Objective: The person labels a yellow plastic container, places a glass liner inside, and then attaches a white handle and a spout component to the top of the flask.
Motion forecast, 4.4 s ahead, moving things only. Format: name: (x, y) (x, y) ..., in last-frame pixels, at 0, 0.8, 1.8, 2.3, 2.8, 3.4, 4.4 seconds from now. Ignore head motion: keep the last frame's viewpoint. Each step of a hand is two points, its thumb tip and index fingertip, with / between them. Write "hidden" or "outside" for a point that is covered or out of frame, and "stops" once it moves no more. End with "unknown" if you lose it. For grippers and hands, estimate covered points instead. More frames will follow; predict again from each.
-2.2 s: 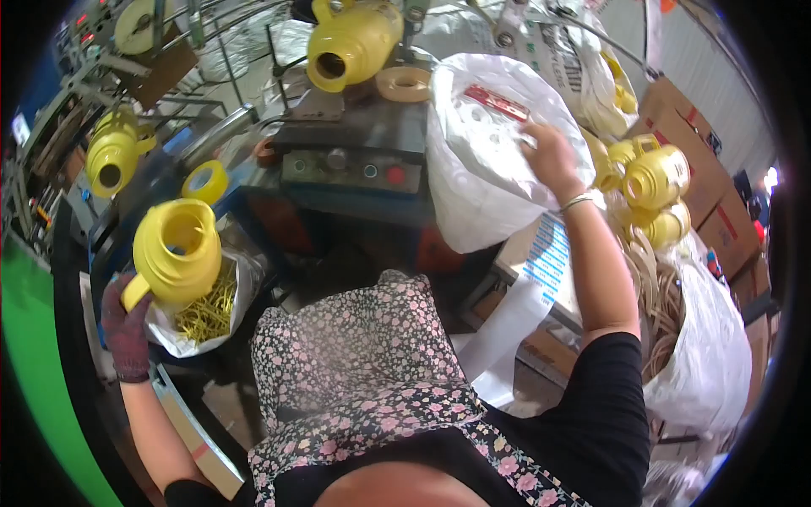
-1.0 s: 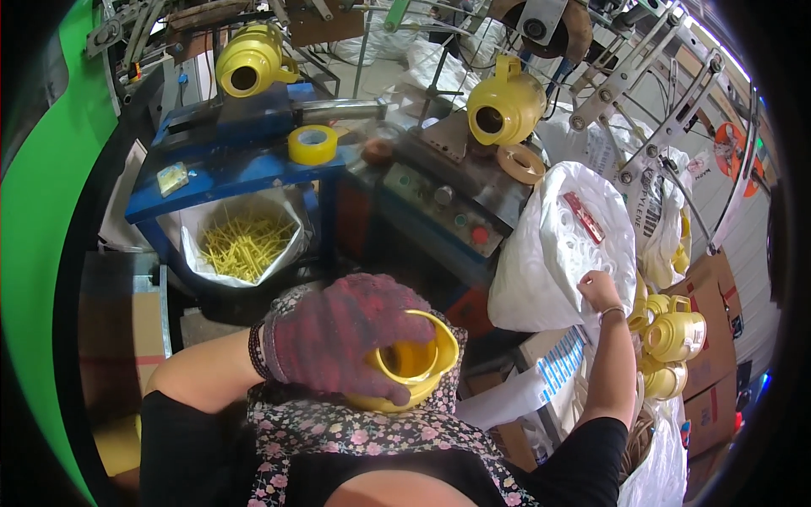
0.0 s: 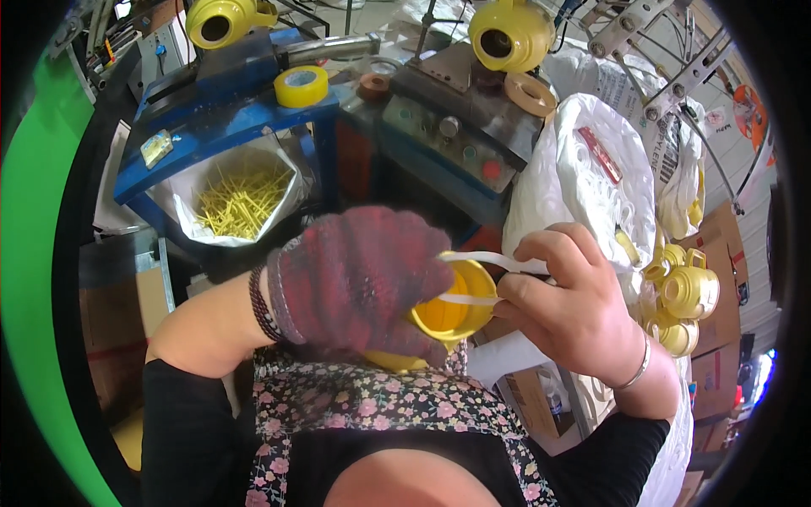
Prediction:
yellow plastic flask shell: (437, 314) (453, 339) (433, 240) (421, 237) (424, 238) (407, 236) (360, 81)
yellow plastic flask shell: (226, 19) (226, 19) (226, 19) (226, 19) (226, 19) (226, 19) (133, 106)
left hand: (428, 344)/(445, 280) (423, 362)/(460, 333) (462, 319)/(448, 299) (449, 335)/(436, 334) (470, 301)/(446, 294) (430, 279)/(431, 271) (85, 213)/(75, 200)
right hand: (513, 300)/(515, 281) (473, 336)/(485, 323) (558, 345)/(563, 341) (557, 348)/(564, 344) (563, 336)/(566, 329) (463, 244)/(498, 202) (462, 121)/(438, 112)

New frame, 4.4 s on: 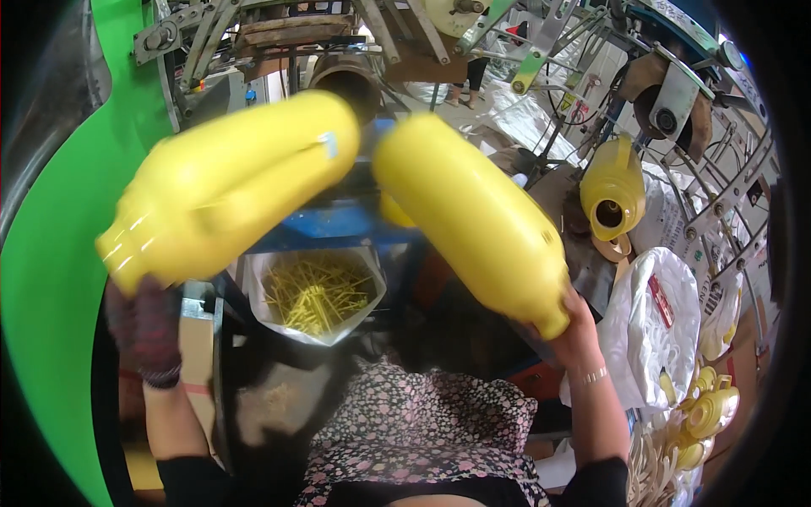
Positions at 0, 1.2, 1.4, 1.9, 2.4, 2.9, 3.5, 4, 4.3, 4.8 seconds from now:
yellow plastic flask shell: (471, 222) (446, 182) stops
yellow plastic flask shell: (228, 188) (692, 449) (524, 404) (569, 397) (616, 330) (639, 191) (638, 198) (686, 289) stops
yellow plastic flask shell with printed logo: (612, 190) (612, 190) (612, 190) (616, 182) (431, 304) (411, 429) (428, 461) (472, 449) (447, 415) (498, 427)
left hand: (151, 282)/(139, 262) (206, 331)/(176, 275) (241, 323)/(258, 291) (590, 240)/(585, 213) (225, 276)/(230, 224) (315, 454)/(307, 423) (346, 489)/(333, 462) (369, 460)/(403, 451) (366, 377)/(389, 356) (452, 428)/(487, 409)
right hand: (568, 293)/(542, 271) (454, 373)/(545, 214) (527, 402)/(557, 315) (574, 483)/(562, 460) (601, 422)/(586, 401) (609, 210)/(591, 188) (601, 210)/(578, 189) (526, 401)/(518, 385) (640, 432)/(637, 433) (669, 458)/(666, 464)

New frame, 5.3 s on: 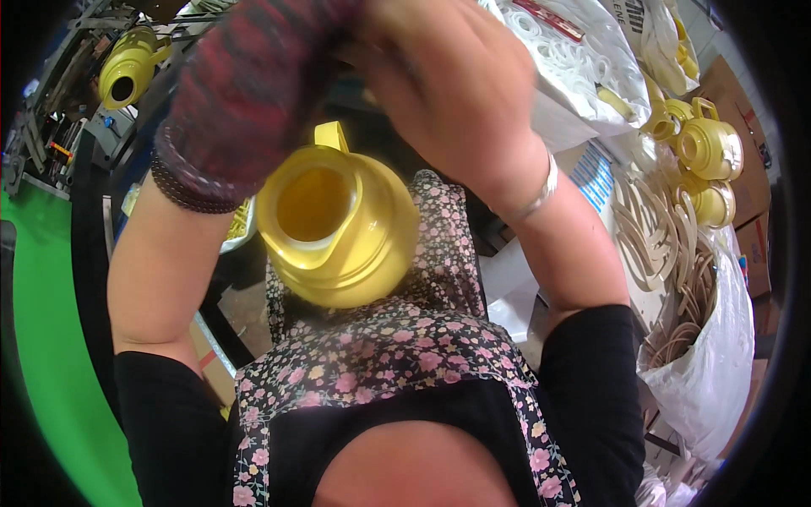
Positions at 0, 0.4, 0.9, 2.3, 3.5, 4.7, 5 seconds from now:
yellow plastic flask shell with printed logo: (337, 226) (337, 226) (361, 271) (346, 238) (318, 194) (329, 203) (338, 212)
beige curved carry handle: (348, 44) (328, 26) (365, 107) (362, 74) (388, 69) (280, 51) (273, 63)
left hand: (371, 55)/outside (233, 60)/(273, 64) (257, 177)/(281, 174) (293, 175)/(297, 141) (344, 326)/(348, 273) (248, 159)/(265, 144) (278, 166)/(281, 152)
right hand: (365, 43)/(366, 19) (387, 78)/(381, 86) (409, 149)/(389, 148) (413, 138)/(405, 128) (386, 112)/(375, 115) (367, 124)/(358, 133) (375, 127)/(365, 135)

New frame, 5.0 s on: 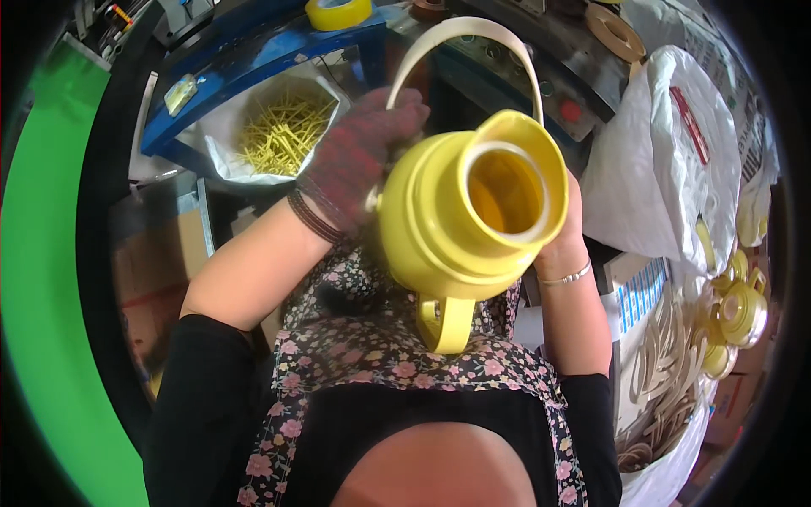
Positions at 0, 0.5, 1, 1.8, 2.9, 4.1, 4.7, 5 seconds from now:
yellow plastic flask shell with printed logo: (466, 215) (468, 206) (554, 231) (766, 277) hidden hidden (760, 252) (760, 252)
yellow plastic flask shell: hidden hidden hidden hidden (225, 358) (248, 374) (219, 252) (236, 283)
beige curved carry handle: (465, 28) (464, 33) (421, 220) hidden hidden hidden hidden hidden
yellow plastic sprue stick: hidden hidden hidden hidden (230, 298) (234, 305) (277, 178) (320, 244)
left hand: (419, 133)/(422, 117) (412, 108)/(419, 106) (400, 146)/(429, 141) (439, 141)/(454, 135) (258, 282)/(254, 280) (217, 364)/(207, 369) (186, 285)/(183, 260) (189, 231)/(218, 193)
right hand: (529, 150)/(518, 153) (559, 134)/(532, 116) (597, 318)/(701, 174) (739, 299)/(738, 293) (730, 265)/(737, 261) (652, 252)/(660, 242) (408, 231)/(399, 167) (330, 318)/(334, 248)

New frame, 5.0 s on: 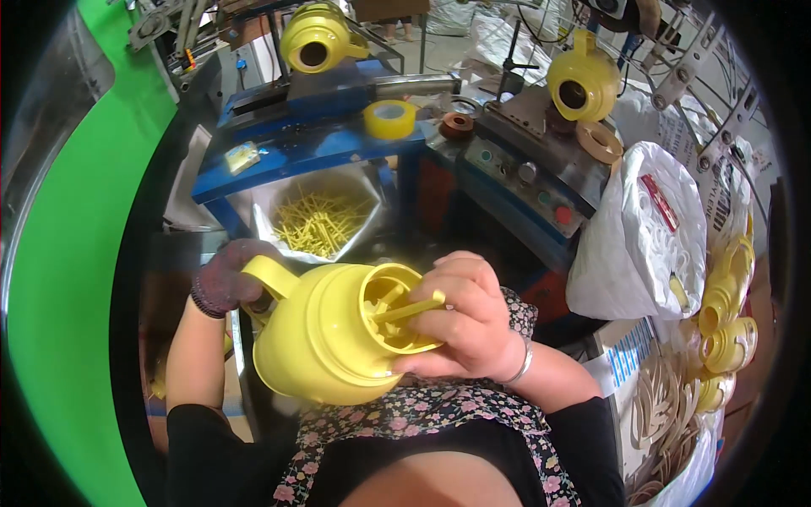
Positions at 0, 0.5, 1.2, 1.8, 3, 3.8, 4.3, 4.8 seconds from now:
yellow plastic flask shell: (336, 332) (388, 325) (409, 257) (409, 271) (432, 251) (341, 178) (407, 300) (476, 319)
knife with pale yellow handle: (678, 292) (678, 292) (678, 292) (678, 292) (628, 259) (690, 302) (684, 297) (676, 291)
yellow plastic sprue stick: (408, 308) (407, 306) (487, 314) (466, 327) (462, 240) hidden hidden hidden
left hand: (255, 291)/(277, 265) (300, 280)/(311, 248) (411, 324)/(418, 296) (410, 335)/(420, 308) (349, 232)/(352, 194) (259, 199)/(261, 176) (331, 295)/(327, 260) (386, 333)/(399, 282)
right hand: (393, 366)/(404, 315) (403, 362)/(436, 340) (464, 267)/(479, 272) (448, 282)/(464, 290) (637, 263)/(635, 236) (687, 301)/(690, 302) (662, 243)/(673, 242) (646, 244)/(652, 213)

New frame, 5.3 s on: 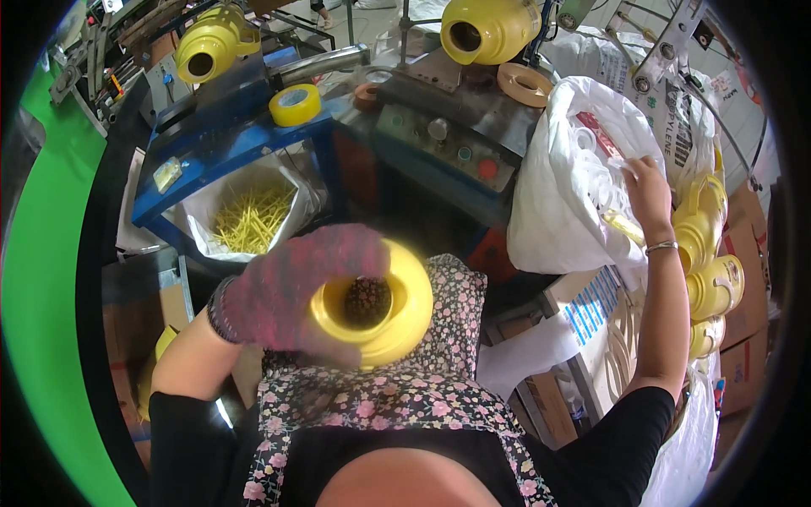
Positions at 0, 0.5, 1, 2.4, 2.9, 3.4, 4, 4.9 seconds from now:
yellow plastic flask shell: (213, 43) (213, 43) (213, 43) (213, 43) (213, 43) (213, 43) (179, 85) (177, 235)
yellow plastic flask shell: (376, 304) (423, 315) (428, 338) (418, 245) (394, 244) (325, 215) (376, 134) (190, 50)
white sealing ring: (620, 166) (440, 302) hidden hidden hidden hidden hidden hidden
small blue and white sticker: hidden hidden hidden (550, 272) (432, 238) (275, 151) hidden hidden
left hand: (364, 357)/(393, 260) (397, 353)/(412, 299) (410, 384)/(432, 347) (450, 341)/(454, 336) (421, 348)/(431, 348) (337, 178)/(356, 156) (169, 141)/(162, 124) (136, 294)/(136, 283)
right hand: (621, 168)/(623, 163) (485, 326)/(478, 313) (467, 369)/(457, 357) (559, 278)/(578, 248) (438, 233)/(472, 188) (395, 295)/(408, 224) (475, 183)/(459, 163) (199, 80)/(216, 66)

